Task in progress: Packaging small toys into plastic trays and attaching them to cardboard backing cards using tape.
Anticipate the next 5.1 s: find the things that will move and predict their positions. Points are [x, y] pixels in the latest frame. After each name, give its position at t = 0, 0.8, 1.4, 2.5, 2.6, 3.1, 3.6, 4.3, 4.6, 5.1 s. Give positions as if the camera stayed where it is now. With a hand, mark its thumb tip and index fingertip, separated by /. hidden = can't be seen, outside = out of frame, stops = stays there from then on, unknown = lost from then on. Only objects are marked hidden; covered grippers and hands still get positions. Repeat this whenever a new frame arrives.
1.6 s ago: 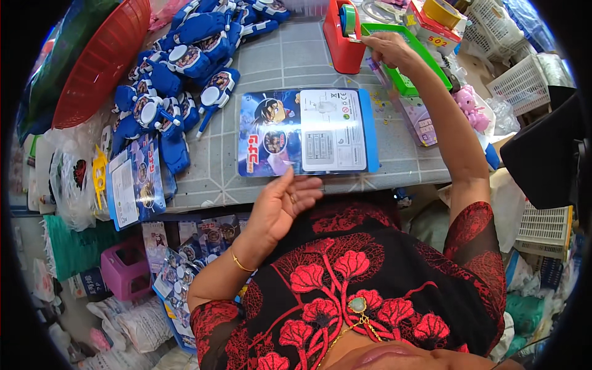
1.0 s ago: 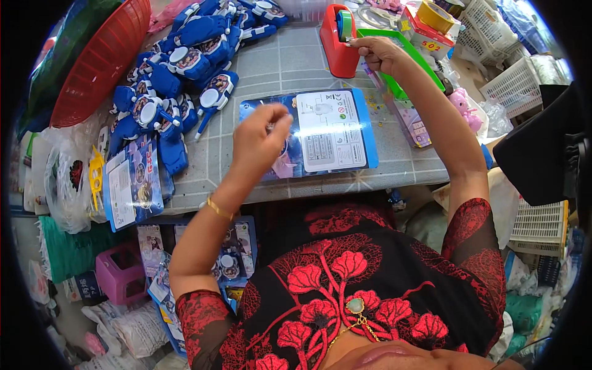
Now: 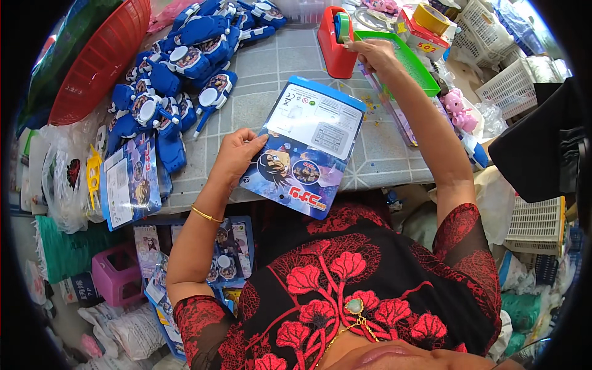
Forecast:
piece of clear tape: hidden hidden [350, 48] [344, 73] [343, 69] [311, 111] [298, 103] [285, 110] stops
left hand: [267, 137]/[263, 145] [269, 139]/[265, 147] [270, 140]/[266, 148] [267, 140]/[265, 146] [266, 140]/[264, 147] [307, 115]/[301, 109] [286, 108]/[287, 108] [251, 97]/[256, 96] [269, 106]/[275, 108] [275, 106]/[279, 117]
right hand: [348, 44]/[354, 53] [354, 52]/[353, 61] [356, 49]/[354, 56] [345, 67]/[343, 73] [345, 66]/[344, 72] [315, 107]/[320, 114] [316, 103]/[309, 104] [292, 104]/[296, 111] [286, 106]/[292, 112] [288, 110]/[296, 114]

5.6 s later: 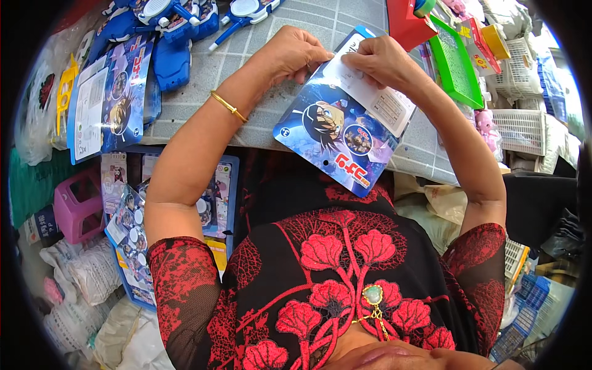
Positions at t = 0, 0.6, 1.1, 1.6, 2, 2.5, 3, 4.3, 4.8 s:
blue carded toy package: [346, 113] [343, 108] [334, 98] [122, 233] [132, 251] [133, 287] [149, 295] hidden hidden
left hand: [333, 55]/[326, 62] [298, 52]/[295, 58] [316, 149]/[315, 139] [130, 284]/[119, 278] [143, 263]/[143, 261] [145, 310]/[144, 307] [156, 311]/[156, 307] [272, 86]/[270, 70] [303, 71]/[303, 60]
right hand: [348, 59]/[359, 68] [389, 56]/[393, 46] [393, 71]/[395, 54] [315, 115]/[296, 95] [295, 132]/[284, 121] [289, 122]/[283, 111] [297, 113]/[291, 104] outside outside

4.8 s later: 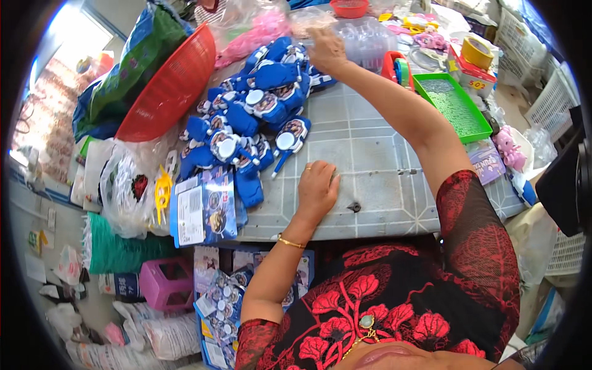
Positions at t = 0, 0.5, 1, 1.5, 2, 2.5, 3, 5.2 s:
clear plastic blister tray: hidden [348, 41] [349, 37] [334, 99] [358, 181] [360, 174] stops
blue toy walkie-talkie: [290, 135] [290, 135] [290, 135] [290, 135] [290, 135] [297, 141] [386, 131] [383, 179]
blue toy walkie-talkie: [223, 144] [223, 144] [223, 144] [223, 144] [223, 144] [223, 144] [223, 144] [357, 164]
left hand: [337, 177]/[334, 170] [339, 179]/[336, 172] [339, 179]/[336, 171] [308, 160]/[312, 153] [337, 178]/[327, 155] [337, 180]/[332, 159] [336, 181]/[331, 161] [339, 171]/[331, 161]
right hand: [307, 46]/[308, 30] [356, 46]/[360, 43] [354, 22]/[355, 20] [361, 123]/[353, 119] [327, 138]/[323, 134] [307, 147]/[283, 139] [384, 109]/[379, 105] [369, 110]/[373, 117]

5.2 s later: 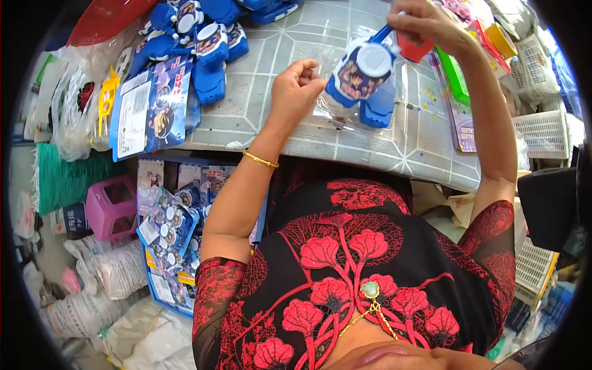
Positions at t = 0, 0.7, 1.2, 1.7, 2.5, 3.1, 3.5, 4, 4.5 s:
clear plastic blister tray: [353, 91] [359, 83] [374, 92] [377, 92] [356, 92] [345, 85] [335, 85] stops
blue toy walkie-talkie: [377, 104] [375, 109] [377, 99] [372, 105] [352, 110] [317, 100] [324, 98] [324, 98] hidden
blue toy walkie-talkie: [363, 72] [340, 87] [347, 83] [349, 74] [324, 91] [318, 66] [331, 67] stops
left hand: [327, 79]/[319, 67] [333, 81]/[323, 66] [352, 104]/[338, 59] [343, 100]/[348, 62] [315, 82]/[308, 71] [310, 100]/[296, 71] [257, 107]/[242, 91] [189, 133]/[179, 117] [158, 136]/[151, 130]
right hand: [397, 20]/[396, 31] [346, 80]/[352, 55] [391, 88]/[391, 73] [371, 65]/[349, 40] [324, 71]/[318, 52] [377, 88]/[390, 88] [404, 91]/[408, 86] [297, 111]/[295, 104] [180, 83]/[187, 100]

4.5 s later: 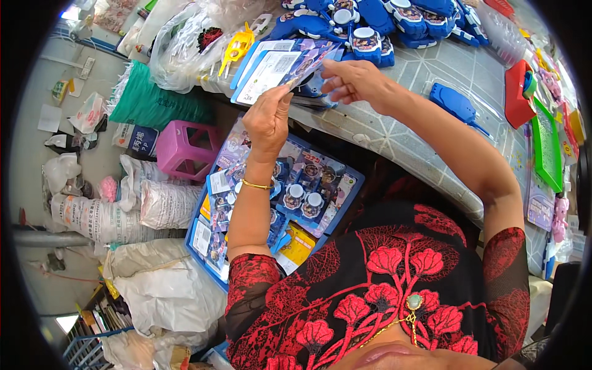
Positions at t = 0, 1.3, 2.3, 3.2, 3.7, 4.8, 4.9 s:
clear plastic blister tray: [453, 111] [454, 127] [462, 144] [456, 134] [459, 130] stops
blue toy walkie-talkie: [452, 102] [433, 90] [444, 93] stops
printed cardboard backing card: [282, 70] [493, 190] [505, 202] [495, 205] [497, 204] [497, 191] [497, 191]
left hand: [291, 96]/[286, 88] [475, 108]/[477, 96] [479, 129]/[483, 119] [481, 128]/[479, 119] [481, 122]/[478, 117] stops
right hand: [327, 63]/[324, 80] [519, 223]/[515, 213] [531, 234]/[529, 228] [522, 233]/[518, 227] [523, 232]/[518, 227] [528, 215]/[522, 213] [527, 215]/[522, 211]

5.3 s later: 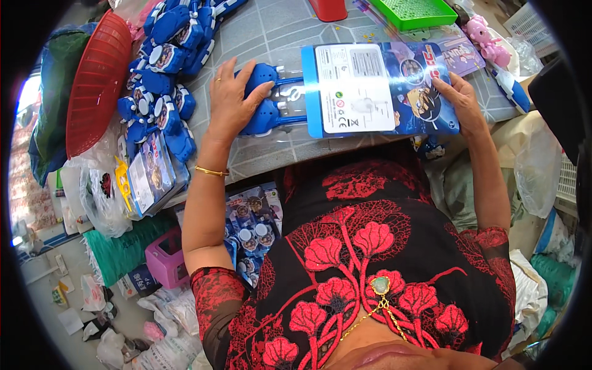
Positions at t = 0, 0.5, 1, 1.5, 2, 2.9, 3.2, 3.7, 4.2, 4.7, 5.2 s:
clear plastic blister tray: [282, 98] [260, 98] [265, 97] [264, 96] [243, 106] [251, 104] [253, 106] [257, 117] [260, 119] hidden hidden
blue toy walkie-talkie: [259, 117] [256, 114] [261, 115] [260, 113] [247, 119] [261, 111] hidden hidden hidden hidden hidden
blue toy walkie-talkie: [259, 79] [253, 78] [252, 82] [252, 80] [237, 85] [247, 80] hidden hidden hidden hidden hidden
printed cardboard backing card: [379, 90] [341, 79] [348, 77] [347, 76] [315, 78] [325, 69] [317, 72] [319, 72] [311, 71] stops
left hand: [268, 85]/[253, 62] [250, 77]/[240, 60] [240, 90]/[214, 77] [252, 88]/[216, 67] [244, 87]/[214, 70] [243, 78]/[236, 70] [245, 79]/[237, 69] [238, 75]/[235, 73] [232, 74]/[237, 73] stops
right hand: [436, 78]/[428, 75] [396, 60]/[389, 58] [404, 59]/[395, 53] [403, 58]/[397, 55] [370, 48]/[366, 48] [379, 36]/[376, 33] [369, 38]/[368, 39] [370, 39]/[371, 40] [365, 34]/[363, 33] [359, 32]/[357, 33] [358, 34]/[362, 37]

